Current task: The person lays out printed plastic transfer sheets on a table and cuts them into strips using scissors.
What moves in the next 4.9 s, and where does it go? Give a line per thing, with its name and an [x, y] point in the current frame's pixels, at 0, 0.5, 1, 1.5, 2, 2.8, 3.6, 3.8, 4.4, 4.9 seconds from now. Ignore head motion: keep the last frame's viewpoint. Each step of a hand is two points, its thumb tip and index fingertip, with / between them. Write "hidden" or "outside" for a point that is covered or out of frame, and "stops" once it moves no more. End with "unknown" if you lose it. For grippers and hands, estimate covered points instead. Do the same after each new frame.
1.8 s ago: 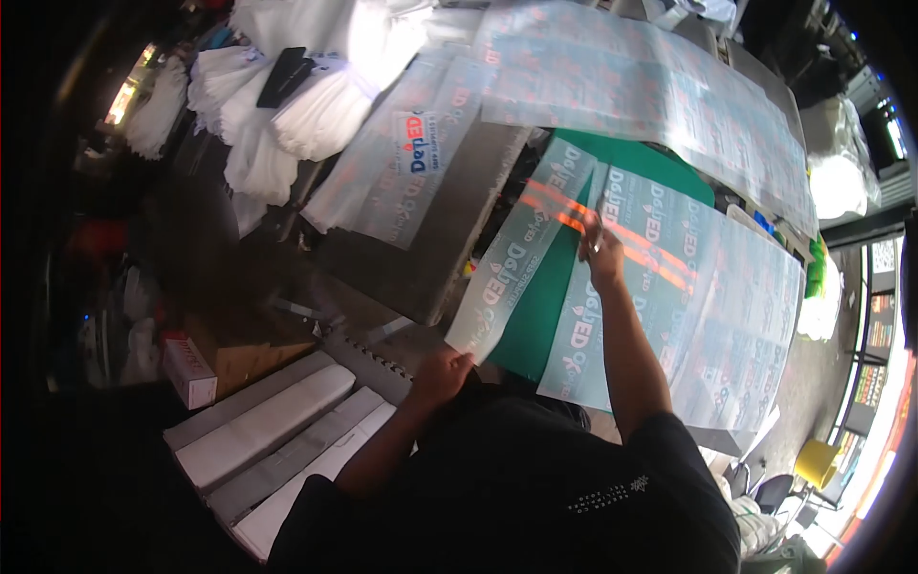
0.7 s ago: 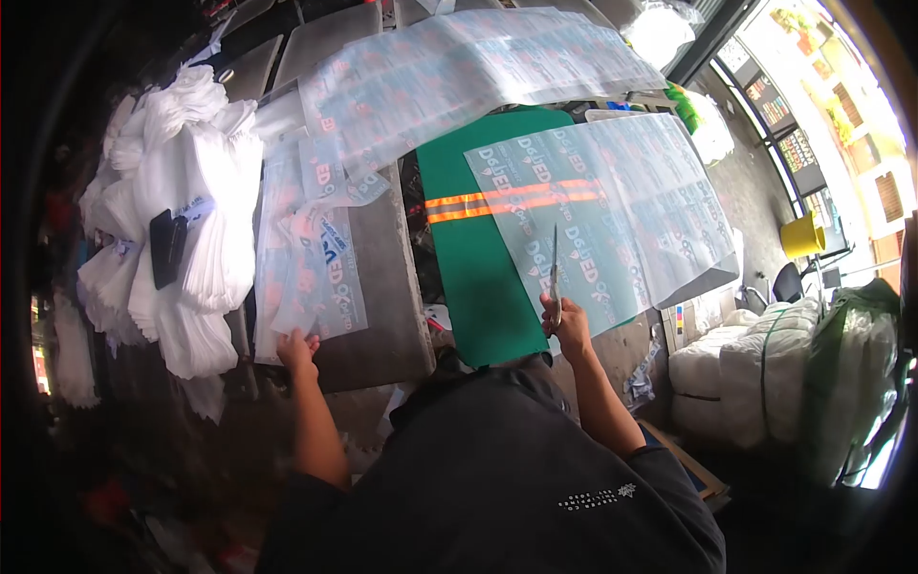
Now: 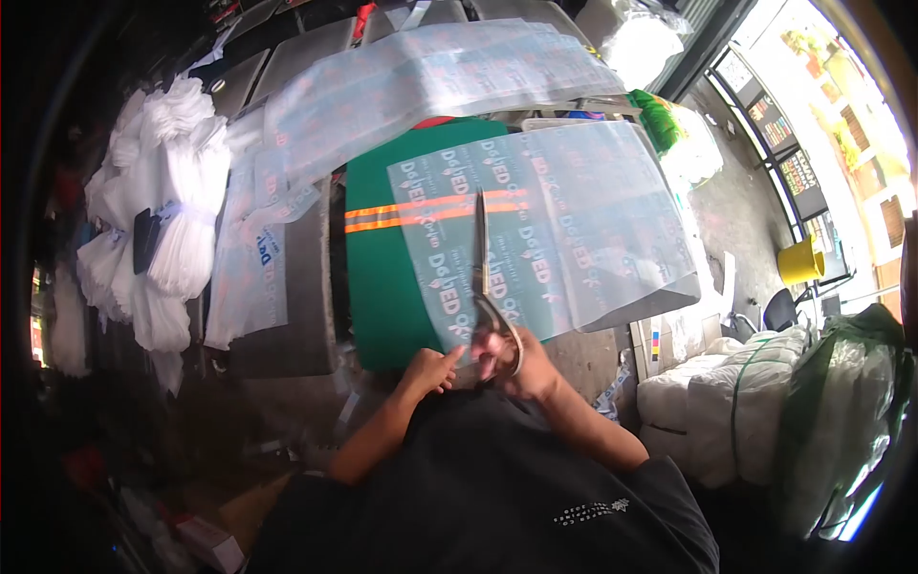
large metal scissors: [483, 287] [537, 399] [593, 382] [505, 386] [476, 374] [467, 349] [456, 316] [455, 310] [451, 289] [451, 277]
printed plastic transfer sheet: [545, 232] [559, 225] [564, 229] [542, 232] [539, 233] [536, 229] [525, 227] stops
left hand: [456, 344]/[449, 366] [425, 318]/[425, 322] [445, 319]/[444, 317] [449, 319]/[447, 334] [451, 322]/[450, 334] [447, 321]/[447, 336] [446, 325]/[447, 331] stops
right hand: [491, 335]/[479, 339] [696, 517]/[663, 534] [658, 505]/[620, 502] [516, 416]/[515, 419] [466, 384]/[470, 397] [459, 361]/[465, 375] [447, 325]/[455, 339] [445, 318]/[451, 334] [442, 295]/[450, 313] [439, 280]/[447, 298]

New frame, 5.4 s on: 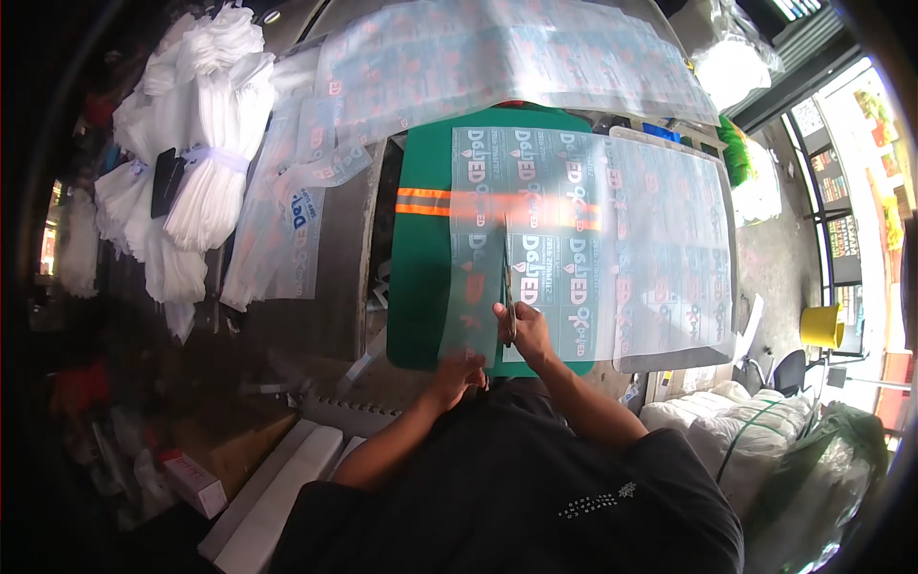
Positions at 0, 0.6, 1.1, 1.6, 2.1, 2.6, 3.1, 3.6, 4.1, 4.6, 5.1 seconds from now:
large metal scissors: [508, 294] [504, 266] [502, 242] [501, 226] [498, 206] [497, 194] [496, 188] [498, 192] [555, 249] [559, 275] [559, 329]
printed plastic transfer sheet: [602, 244] [604, 246] [604, 245] [602, 242] [604, 242] [605, 241] [612, 243] [612, 243] [612, 243] [612, 243] [631, 256]
printed plastic strip: hidden hidden hidden hidden hidden hidden [466, 243] [458, 239] [407, 203] [286, 160] hidden
left hand: [482, 353]/[479, 352] [479, 353]/[479, 359] [480, 355]/[477, 361] [479, 359]/[476, 355] [478, 360]/[472, 359] [477, 360]/[473, 360] [476, 363]/[475, 359] [455, 352]/[461, 355] [318, 261]/[327, 257] [217, 221]/[212, 223] [526, 379]/[529, 335]
right hand: [497, 301]/[502, 321] [494, 277]/[496, 299] [492, 246]/[494, 267] [492, 230]/[496, 249] [490, 210]/[490, 230] [487, 196]/[489, 216] [485, 184]/[487, 204] [488, 188]/[491, 206] [544, 265]/[546, 278] [545, 290]/[547, 303] [549, 334]/[555, 341]

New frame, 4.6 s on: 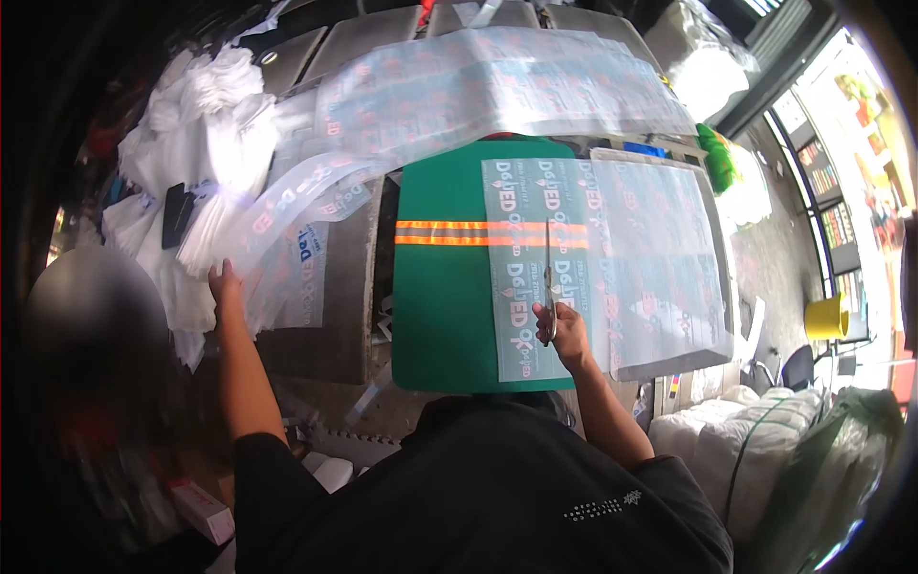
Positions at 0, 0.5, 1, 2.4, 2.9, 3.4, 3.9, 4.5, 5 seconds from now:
large metal scissors: [549, 290] [554, 341] [586, 406] [549, 421] [551, 398] [549, 374] [546, 356] [544, 338] [541, 311]
left hand: [228, 253]/[222, 255] [526, 391]/[525, 348] [522, 384]/[527, 371] [538, 374]/[535, 379] [533, 377]/[532, 382] [533, 379]/[534, 381] [534, 381]/[534, 382] [536, 382]/[528, 367] [530, 383]/[529, 386]
right hand: [536, 304]/[540, 317] [544, 347]/[551, 354] [586, 432]/[586, 429] [541, 435]/[541, 443] [544, 406]/[543, 417] [543, 382]/[541, 394] [540, 364]/[539, 380] [536, 349]/[537, 363] [534, 318]/[535, 336]

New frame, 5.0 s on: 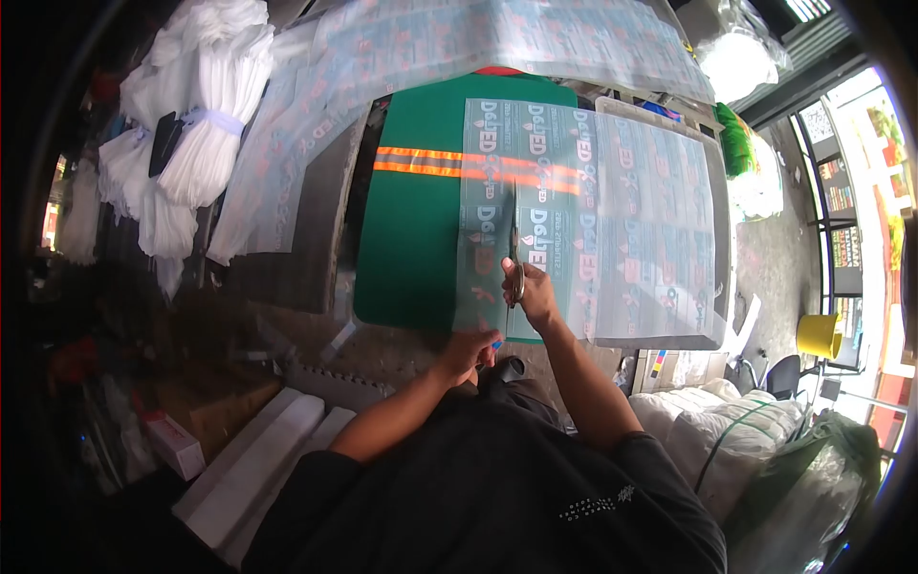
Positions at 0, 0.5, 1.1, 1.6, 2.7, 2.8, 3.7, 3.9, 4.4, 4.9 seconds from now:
large metal scissors: [515, 253] [511, 229] [512, 198] [512, 182] [515, 148] [515, 146] [542, 198] [534, 224] [525, 286] [558, 326]
printed plastic transfer sheet: [594, 222] [595, 220] [596, 222] [601, 218] [608, 216] [614, 224] stops
printed plastic strip: hidden hidden hidden hidden [485, 189] [486, 187] [386, 138] [339, 118] [267, 152] [244, 177]
left hand: [495, 331]/[495, 334] [494, 328]/[496, 337] [494, 328]/[497, 339] [496, 327]/[497, 328] [495, 329]/[497, 332] [496, 329]/[497, 334] [295, 193]/[305, 191] [247, 154]/[253, 150] [226, 221]/[230, 219] [463, 323]/[471, 279]
right hand: [505, 258]/[506, 280] [500, 234]/[504, 256] [503, 201]/[504, 225] [503, 185]/[507, 208] [508, 143]/[502, 163] [508, 141]/[503, 162] [533, 206]/[529, 227] [522, 233]/[515, 251] [510, 289]/[506, 306] [543, 341]/[540, 350]

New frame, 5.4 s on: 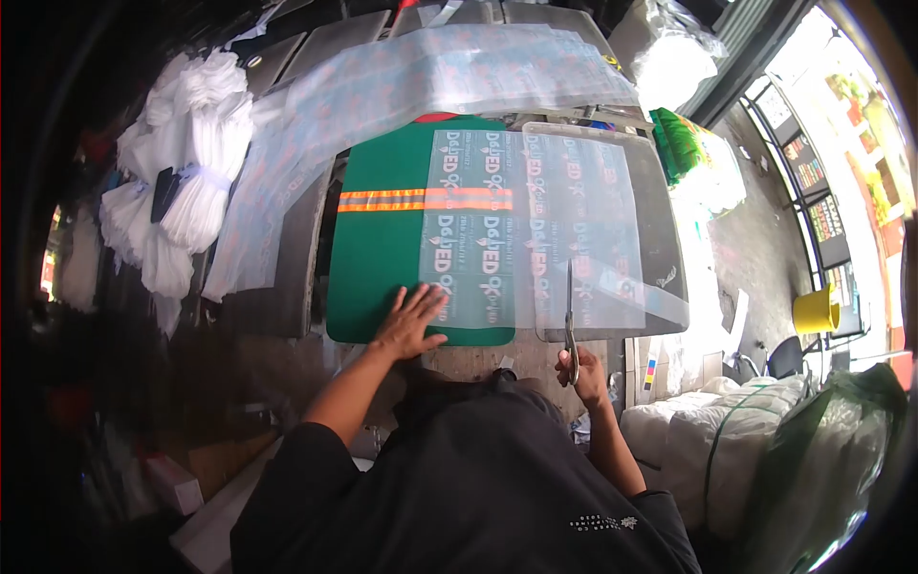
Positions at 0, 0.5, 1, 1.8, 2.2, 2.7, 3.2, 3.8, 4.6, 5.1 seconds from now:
large metal scissors: [569, 330] [496, 351] [450, 385] [418, 363] [412, 350] [413, 337] [414, 325] [412, 314] [411, 292] [412, 283]
printed plastic transfer sheet: [531, 230] [499, 232] [502, 226] [500, 227] [501, 229] [494, 234] [490, 235] stops
left hand: [444, 336]/[445, 296] [413, 321]/[408, 291] [410, 317]/[404, 284] [402, 325]/[401, 300] [408, 323]/[406, 322] [399, 331]/[399, 329] [399, 337]/[399, 331] [392, 340]/[392, 334] [391, 340]/[389, 337] [388, 339]/[385, 337]
right hand: [560, 349]/[561, 359] [503, 373]/[514, 377] [450, 407]/[461, 416] [402, 373]/[412, 384] [400, 357]/[405, 376] [402, 345]/[405, 360] [405, 334]/[409, 349] [399, 322]/[408, 341] [400, 300]/[407, 319] [401, 289]/[409, 308]

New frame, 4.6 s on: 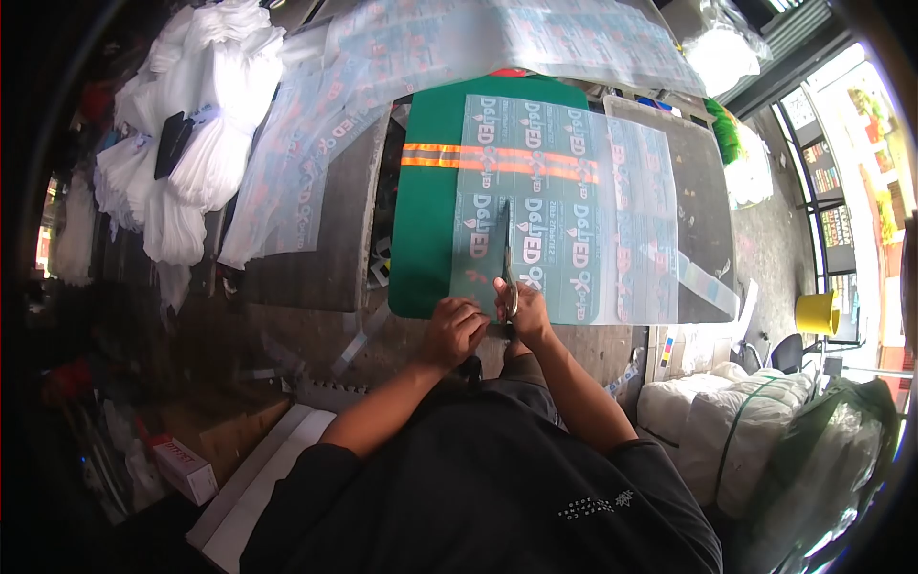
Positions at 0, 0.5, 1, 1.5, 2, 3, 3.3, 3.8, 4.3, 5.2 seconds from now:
large metal scissors: [508, 267] [508, 256] [510, 229] [512, 230] [510, 214] [512, 177] [512, 167] [513, 158] [509, 150] [489, 184]
printed plastic transfer sheet: [571, 210] [572, 212] [577, 215] [577, 214] [580, 207] [586, 206] stops
printed plastic strip: hidden hidden hidden hidden hidden hidden hidden [483, 201] [482, 198] [404, 170]
left hand: [484, 321]/[484, 317] [483, 321]/[481, 319] [482, 319]/[481, 315] [485, 328]/[485, 323] [482, 317]/[480, 313] [486, 324]/[483, 317] [486, 325]/[485, 319] [486, 330]/[485, 324] [483, 331]/[481, 325] [330, 240]/[328, 231]
right hand: [498, 275]/[498, 296] [498, 263]/[499, 283] [502, 235]/[504, 261] [503, 233]/[505, 262] [500, 217]/[506, 245] [502, 179]/[508, 207] [502, 167]/[507, 195] [501, 156]/[504, 181] [500, 144]/[502, 169] [468, 189]/[474, 207]

